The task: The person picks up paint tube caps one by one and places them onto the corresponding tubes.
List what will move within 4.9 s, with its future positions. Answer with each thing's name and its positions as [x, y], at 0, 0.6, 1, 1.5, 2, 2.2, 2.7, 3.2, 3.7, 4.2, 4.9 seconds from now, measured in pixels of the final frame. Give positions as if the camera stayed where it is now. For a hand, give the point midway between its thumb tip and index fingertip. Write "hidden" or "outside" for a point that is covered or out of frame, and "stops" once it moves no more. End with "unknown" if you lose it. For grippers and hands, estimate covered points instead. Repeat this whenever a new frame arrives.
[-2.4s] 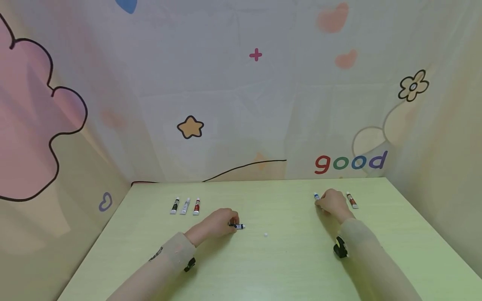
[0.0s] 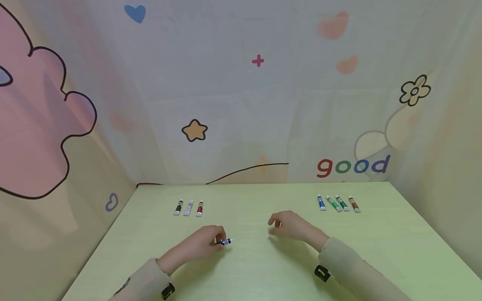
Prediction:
dark navy paint tube: [224, 242] [223, 242] [227, 241] [228, 222] [231, 206] [234, 208] [237, 215] [236, 218] [242, 225] [244, 227] [245, 228]
small white cap: [268, 236] [267, 237] [267, 235] [270, 209] [274, 192] [272, 197] [271, 211] [270, 214] [264, 221] [258, 225] [258, 227]
left hand: [228, 239] [228, 239] [231, 238] [232, 220] [236, 207] [239, 208] [242, 215] [241, 217] [247, 224] [250, 226] [250, 227]
right hand: [270, 224] [267, 232] [267, 231] [270, 205] [273, 191] [272, 195] [270, 207] [270, 210] [265, 216] [261, 221] [259, 223]

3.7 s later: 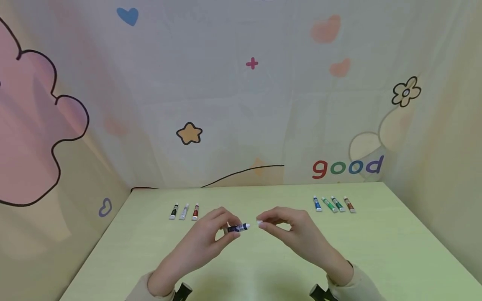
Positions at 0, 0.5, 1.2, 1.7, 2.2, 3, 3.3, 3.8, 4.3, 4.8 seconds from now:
small white cap: [260, 223] [254, 228] [254, 230] [254, 231] [253, 232] [252, 231] [252, 231] [252, 229] [253, 232] [255, 235]
right hand: [260, 219] [257, 223] [255, 226] [254, 228] [254, 228] [253, 226] [253, 227] [253, 226] [254, 228] [257, 229]

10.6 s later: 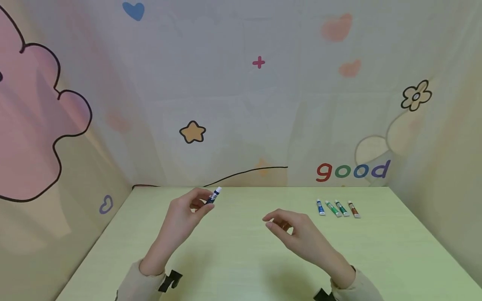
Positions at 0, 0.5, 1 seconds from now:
small white cap: [218, 190] [213, 192] [211, 201]

